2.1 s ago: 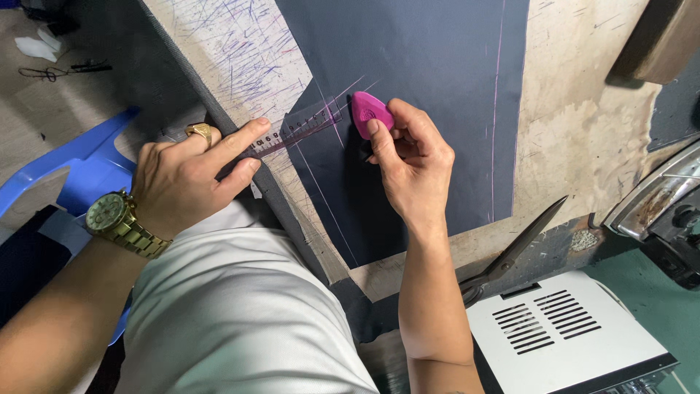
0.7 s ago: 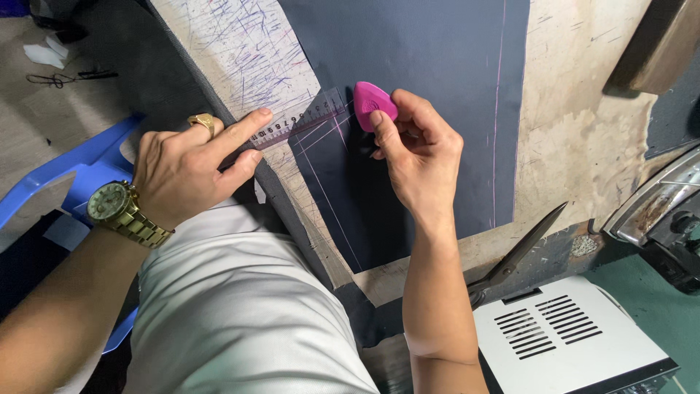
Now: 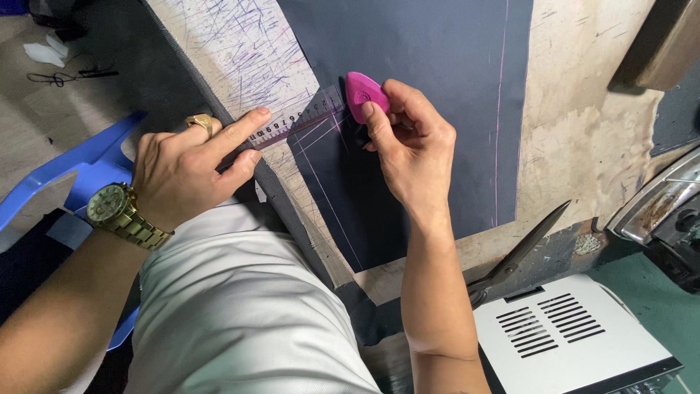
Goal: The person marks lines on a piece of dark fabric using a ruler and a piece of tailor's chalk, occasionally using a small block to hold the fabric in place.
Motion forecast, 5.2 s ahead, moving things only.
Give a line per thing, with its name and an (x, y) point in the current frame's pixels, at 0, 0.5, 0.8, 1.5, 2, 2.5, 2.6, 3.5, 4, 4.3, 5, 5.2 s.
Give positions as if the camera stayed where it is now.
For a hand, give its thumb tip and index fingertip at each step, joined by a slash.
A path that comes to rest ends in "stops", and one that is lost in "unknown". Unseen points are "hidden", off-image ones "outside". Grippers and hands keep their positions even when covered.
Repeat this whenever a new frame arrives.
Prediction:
clear plastic ruler: (289, 124) (289, 122) (275, 107) (276, 105) (274, 107) (273, 109) (274, 108) (274, 109) (260, 75) (256, 72) (283, 105) (290, 114)
pink tailor's chalk: (365, 95) (357, 94) (388, 97) (361, 69) (360, 69) (358, 73) (358, 72) (347, 68) (402, 85) (393, 67) (398, 71) (391, 82)
left hand: (247, 144)/(260, 109) (248, 143)/(258, 108) (240, 130)/(249, 96) (240, 130)/(250, 91) (238, 128)/(249, 94) (236, 130)/(248, 95) (235, 130)/(248, 95) (236, 129)/(248, 93) (223, 104)/(230, 71) (225, 101)/(231, 66) (260, 135)/(268, 97) (265, 139)/(273, 107)
right hand: (366, 107)/(375, 91) (362, 105)/(366, 97) (390, 107)/(401, 89) (363, 79)/(370, 65) (361, 80)/(367, 68) (359, 84)/(367, 70) (359, 83)/(365, 71) (349, 80)/(355, 71) (404, 93)/(416, 79) (391, 75)/(407, 57) (398, 80)/(413, 63) (391, 92)/(406, 75)

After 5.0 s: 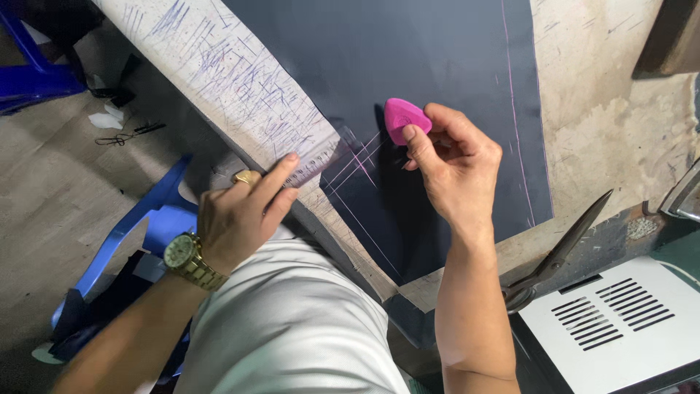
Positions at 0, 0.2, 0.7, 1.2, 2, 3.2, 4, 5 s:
pink tailor's chalk: (406, 119) (401, 130) (396, 142) (399, 148) (400, 146) (397, 145) (385, 140) (372, 135)
right hand: (407, 127)/(419, 109) (403, 138)/(414, 121) (398, 150)/(407, 133) (401, 154)/(410, 136) (401, 153)/(410, 136) (399, 152)/(408, 135) (387, 148)/(396, 129) (376, 144)/(384, 127)

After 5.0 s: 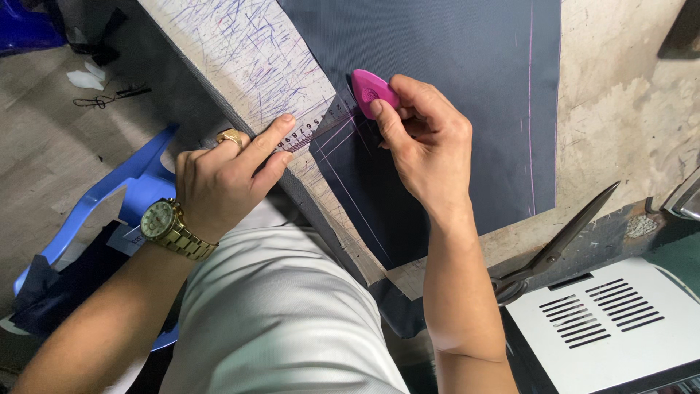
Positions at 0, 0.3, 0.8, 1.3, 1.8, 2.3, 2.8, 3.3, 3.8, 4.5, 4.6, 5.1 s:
clear plastic ruler: (305, 129) (304, 130) (279, 92) (281, 84) (279, 85) (280, 84) (264, 67) (258, 59) (261, 64) (239, 34) stops
pink tailor's chalk: (372, 92) (383, 112) (405, 83) (361, 41) (351, 39) (346, 37) (380, 41) (347, 8) outside outside outside outside
left hand: (286, 152)/(291, 120) (286, 152)/(293, 122) (260, 119)/(264, 81) (255, 116)/(261, 78) (255, 116)/(261, 77) (256, 114)/(263, 76) (243, 103)/(244, 60) (236, 90)/(235, 51) (239, 91)/(234, 56) (220, 69)/(211, 26) stops
right hand: (376, 102)/(386, 83) (390, 119)/(399, 101) (405, 93)/(423, 73) (363, 53)/(376, 32) (358, 50)/(366, 28) (351, 48)/(360, 25) (380, 53)/(394, 29) (351, 19)/outside (334, 13)/outside outside outside outside

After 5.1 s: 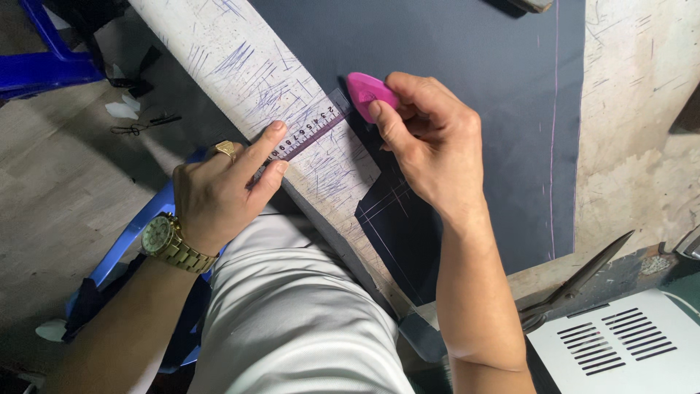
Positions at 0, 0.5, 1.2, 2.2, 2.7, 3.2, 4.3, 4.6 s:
clear plastic ruler: (300, 131) (300, 132) (290, 124) (278, 109) (276, 107) (278, 106) (277, 106) (261, 92)
pink tailor's chalk: (370, 95) (365, 93) (395, 100) (357, 70) (448, 44) (400, 52) (333, 53) (375, 52)
left hand: (281, 157)/(279, 128) (280, 155)/(279, 128) (274, 152)/(269, 121) (257, 134)/(254, 103) (257, 134)/(254, 102) (261, 135)/(253, 101) (259, 134)/(254, 102) (246, 124)/(235, 89)
right hand: (376, 107)/(380, 92) (371, 103)/(372, 90) (397, 111)/(406, 97) (360, 86)/(367, 93) (446, 63)/(430, 48) (395, 73)/(429, 15) (340, 68)/(341, 55) (379, 62)/(386, 42)

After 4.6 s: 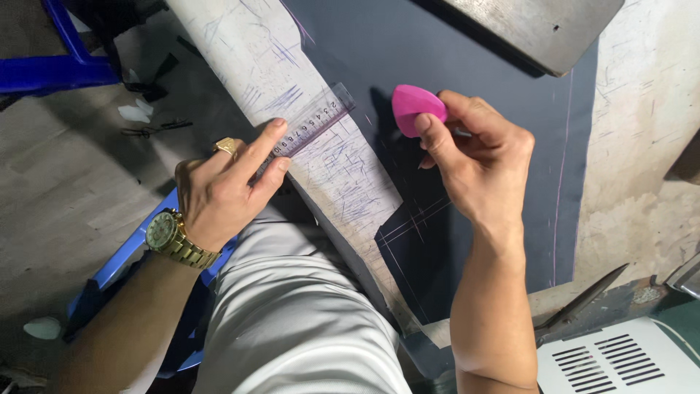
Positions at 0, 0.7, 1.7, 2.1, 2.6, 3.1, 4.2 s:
clear plastic ruler: (302, 128) (300, 120) (288, 108) (282, 99) (281, 99) (281, 99) (264, 84)
pink tailor's chalk: (417, 108) (385, 82) (402, 80) (384, 56) (359, 49) (338, 41) (348, 22)
left hand: (285, 155)/(281, 125) (280, 148)/(277, 117) (271, 141)/(264, 107) (265, 130)/(258, 96) (264, 130)/(258, 96) (263, 127)/(257, 96) (247, 112)/(239, 78)
right hand: (421, 119)/(425, 99) (390, 91)/(394, 77) (406, 90)/(411, 71) (388, 64)/(393, 50) (365, 56)/(365, 48) (348, 57)/(348, 38) (354, 30)/(357, 19)

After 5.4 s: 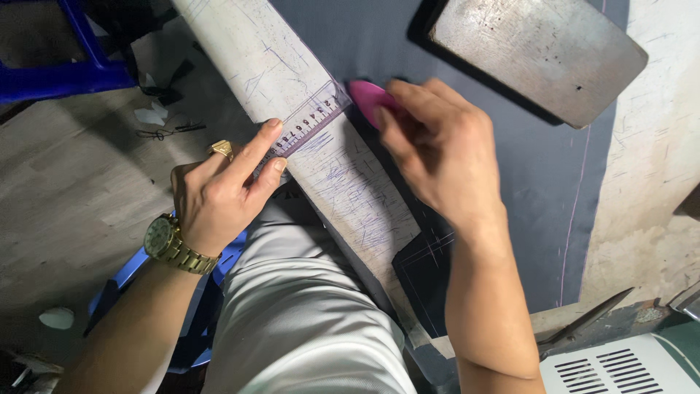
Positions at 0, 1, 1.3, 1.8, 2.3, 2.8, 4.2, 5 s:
clear plastic ruler: (296, 129) hidden hidden outside (474, 233) (447, 228) (454, 235) (448, 220)
pink tailor's chalk: (372, 102) (503, 368) (452, 378) (438, 393) (424, 316) (426, 285) (454, 277) (454, 282)
left hand: (278, 156)/(273, 126) outside outside outside (471, 224)/(487, 230) (446, 218)/(461, 229) (457, 224)/(467, 230) (452, 212)/(461, 218)
right hand: (383, 112)/(384, 99) (503, 377)/(505, 372) (451, 385)/(451, 383) outside/(433, 393) (422, 322)/(417, 310) (423, 288)/(424, 288) (451, 276)/(451, 279) (453, 283)/(451, 284)

